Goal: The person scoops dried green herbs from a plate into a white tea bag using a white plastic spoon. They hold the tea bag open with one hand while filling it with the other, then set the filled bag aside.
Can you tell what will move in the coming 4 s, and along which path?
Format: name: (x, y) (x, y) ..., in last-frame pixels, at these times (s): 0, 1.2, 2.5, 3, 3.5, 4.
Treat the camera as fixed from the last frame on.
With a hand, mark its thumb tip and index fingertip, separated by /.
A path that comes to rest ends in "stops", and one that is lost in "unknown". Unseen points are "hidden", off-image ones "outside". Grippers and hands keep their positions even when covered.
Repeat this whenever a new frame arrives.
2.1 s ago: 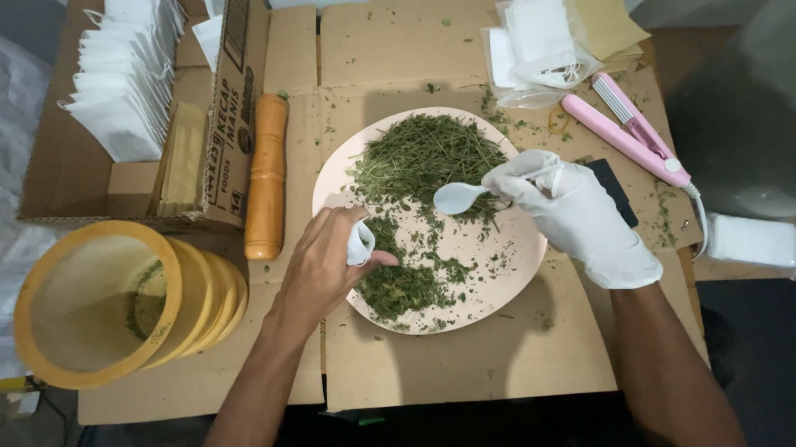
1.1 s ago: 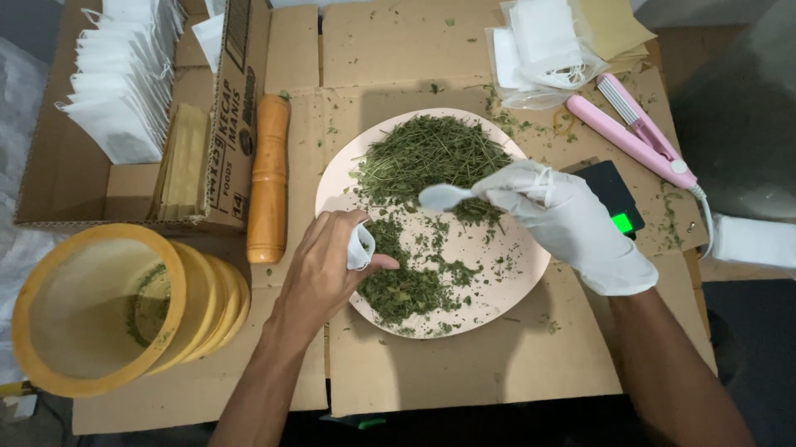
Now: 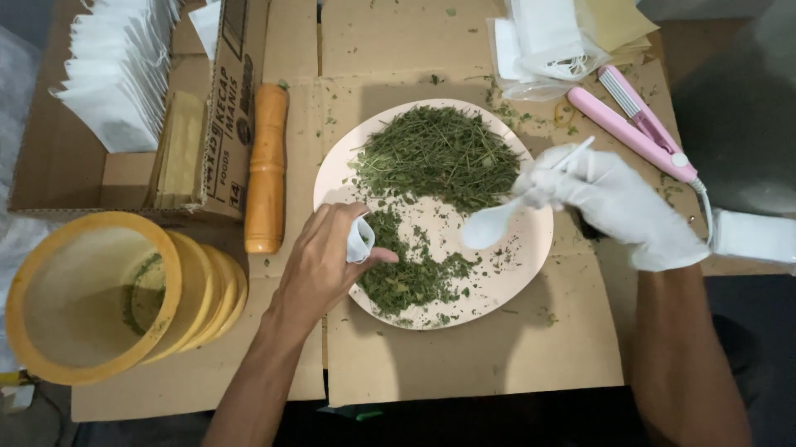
white plastic spoon: (498, 219) (446, 256) (380, 217) (384, 216) (433, 222) (416, 229)
white tea bag: (359, 240) (356, 235) (364, 234) (352, 231) (351, 229) (346, 227)
left hand: (398, 261)/(370, 214) (400, 250)/(369, 199) (392, 243)/(373, 207) (391, 243)/(360, 199) (389, 234)/(361, 198) (382, 233)/(355, 197)
right hand: (534, 179)/(518, 197) (464, 225)/(470, 252) (420, 189)/(417, 194) (430, 216)/(401, 213) (472, 196)/(457, 193) (459, 224)/(441, 213)

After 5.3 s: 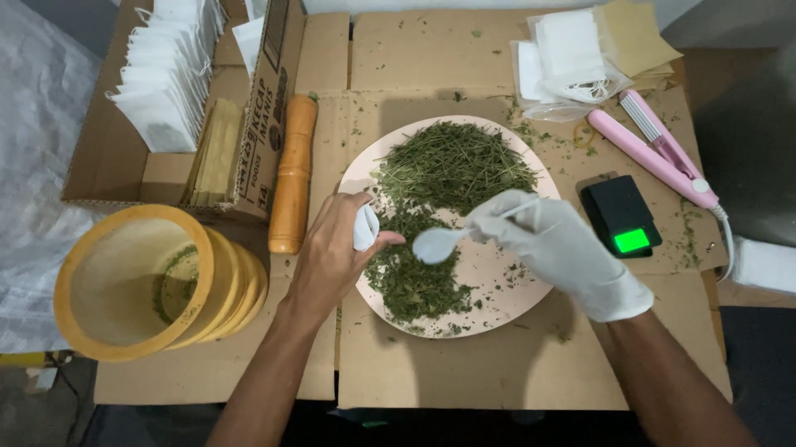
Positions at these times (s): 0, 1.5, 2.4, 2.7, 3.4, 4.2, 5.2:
white plastic spoon: (446, 240) (409, 219) (444, 201) (422, 210) (451, 216) (439, 218) (464, 200)
white tea bag: (366, 228) (358, 226) (380, 236) (382, 236) (369, 232) (361, 225) (362, 224)
left hand: (403, 235)/(374, 202) (398, 228)/(366, 198) (421, 244)/(388, 210) (424, 246)/(390, 209) (406, 244)/(378, 206) (399, 227)/(367, 202) (399, 229)/(367, 201)
right hand: (482, 224)/(465, 226) (423, 192)/(420, 187) (482, 160)/(477, 164) (447, 176)/(441, 181) (498, 200)/(487, 206) (477, 226)/(463, 218) (491, 219)/(498, 189)

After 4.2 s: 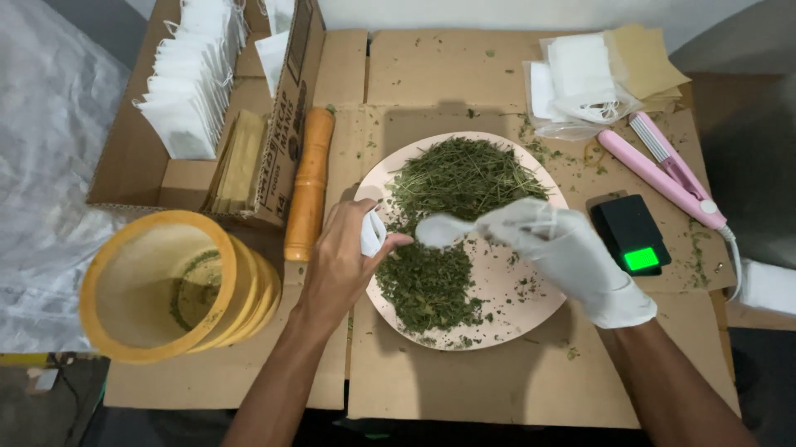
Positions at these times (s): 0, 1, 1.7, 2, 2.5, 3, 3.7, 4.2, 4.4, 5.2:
white plastic spoon: (450, 228) (475, 212) (442, 223) (465, 223) (488, 235) (484, 240) (469, 234) stops
white tea bag: (373, 233) (374, 232) (373, 230) (372, 231) (371, 232) (386, 247) (413, 257) (411, 257) (411, 259) (419, 273)
left hand: (410, 236)/(380, 211) (410, 238)/(380, 210) (410, 235)/(382, 208) (407, 231)/(380, 207) (407, 236)/(378, 209) (426, 254)/(399, 218) (426, 265)/(424, 227) (437, 256)/(418, 229) (435, 257)/(419, 229) (409, 268)/(430, 250)
right hand: (487, 238)/(474, 230) (501, 231)/(509, 202) (477, 239)/(470, 217) (506, 224)/(498, 209) (529, 233)/(522, 210) (515, 240)/(513, 226) (503, 232)/(498, 231) (494, 245)/(492, 228) stops

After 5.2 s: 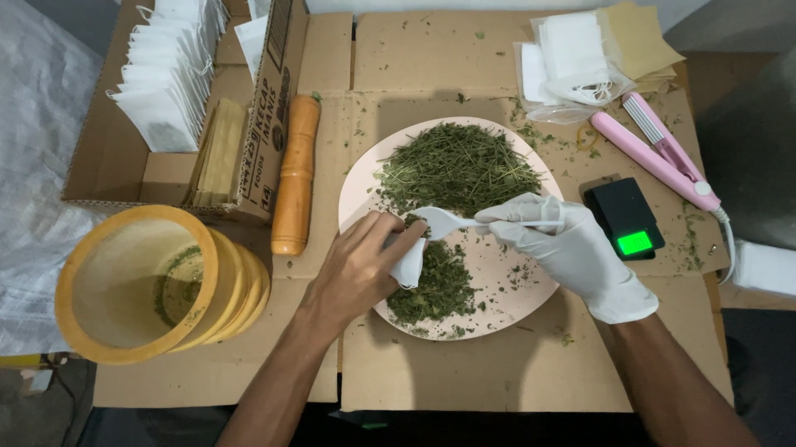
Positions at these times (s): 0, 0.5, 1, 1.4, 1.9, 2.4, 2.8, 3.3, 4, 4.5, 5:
white plastic spoon: (453, 222) (453, 222) (470, 204) (452, 223) (448, 217) (444, 210) (438, 206) (448, 238) (492, 235) (508, 236) (507, 211)
white tea bag: (408, 263) (407, 266) (389, 239) (392, 239) (380, 236) (363, 231) (365, 232) (361, 235) stops
left hand: (398, 258)/(418, 239) (391, 253)/(416, 239) (413, 233)/(400, 207) (397, 242)/(394, 217) (378, 246)/(390, 215) (385, 214)/(373, 210) (383, 216)/(375, 213) (379, 216)/(372, 214) (377, 224)/(370, 214) stops
right hand: (486, 234)/(480, 215) (485, 236)/(480, 215) (500, 197)/(496, 188) (496, 215)/(485, 206) (465, 216)/(439, 244) (480, 218)/(469, 208) (483, 225)/(466, 205) (491, 233)/(475, 231) (526, 220)/(510, 229) (553, 220)/(536, 229) (554, 201)/(545, 216)

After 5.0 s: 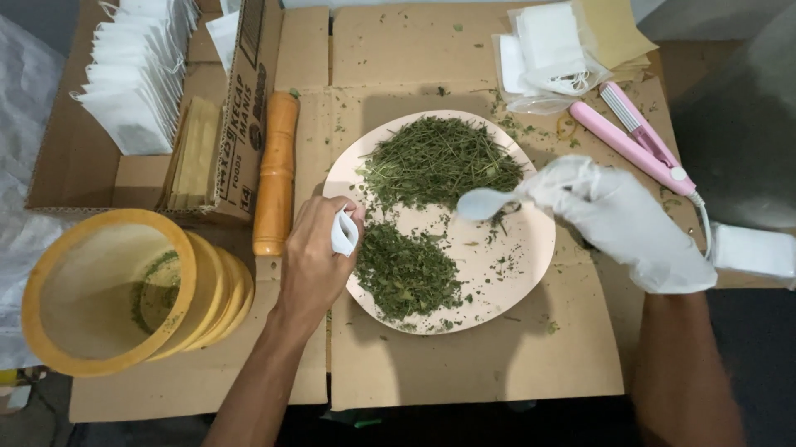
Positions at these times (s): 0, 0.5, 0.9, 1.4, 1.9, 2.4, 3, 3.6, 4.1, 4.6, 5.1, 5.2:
white plastic spoon: (491, 201) (462, 230) (460, 235) (436, 214) (436, 207) (435, 198) (455, 247) (464, 226) (455, 199) stops
white tea bag: (345, 233) (346, 236) (353, 243) (360, 245) (354, 236) (349, 228) (350, 232) (362, 243) (383, 259) (401, 271) (386, 260) (379, 243)
left hand: (358, 217)/(352, 208) (384, 234)/(356, 209) (401, 250)/(365, 219) (414, 261)/(374, 218) (387, 249)/(367, 216) (388, 232)/(358, 200) (391, 232)/(361, 212) (414, 268)/(374, 213) (424, 254)/(405, 226) (401, 249)/(432, 237) (392, 234)/(416, 222) (389, 219)/(401, 197)
right hand: (537, 189)/(528, 205) (501, 218)/(486, 226) (492, 206)/(484, 214) (482, 187)/(470, 189) (361, 236)/(362, 234) (474, 173)/(466, 183) (471, 204)/(470, 225) (499, 175)/(489, 195) (499, 159)/(488, 176) (489, 165)/(479, 192) (484, 169)/(475, 189) (491, 168)/(482, 187)

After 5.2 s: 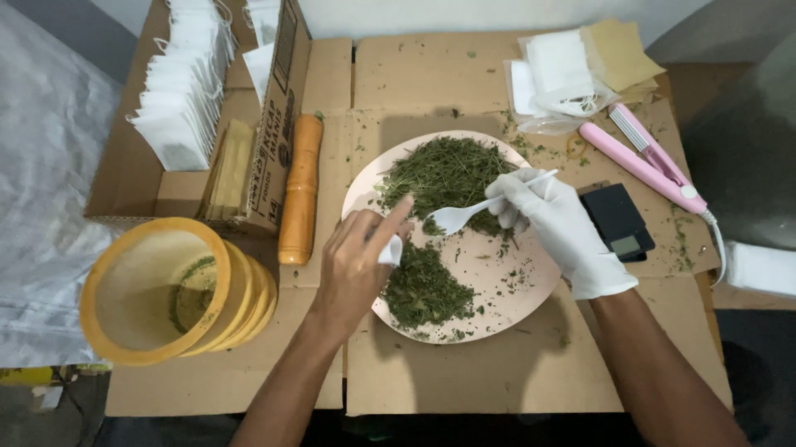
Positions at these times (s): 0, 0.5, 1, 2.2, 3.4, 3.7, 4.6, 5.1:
white plastic spoon: (463, 215) (449, 217) hidden (436, 192) (431, 240) (438, 229) (448, 207) (443, 208)
white tea bag: (391, 251) (388, 239) (389, 250) (349, 226) (355, 228) (358, 230) (385, 250) (394, 260)
left hand: (401, 228)/(412, 207) (403, 237)/(401, 209) (413, 239)/(405, 197) (366, 217)/(355, 212) (388, 222)/(366, 210) (409, 248)/(366, 208) (411, 244)/(390, 242) (400, 254)/(409, 239)
right hand: (499, 181)/(490, 200) (490, 177)/(481, 197) (398, 225)/(390, 227) (466, 178)/(465, 177) (456, 225)/(452, 228) (469, 208)/(465, 219) (496, 185)/(481, 191) (487, 191)/(475, 199)

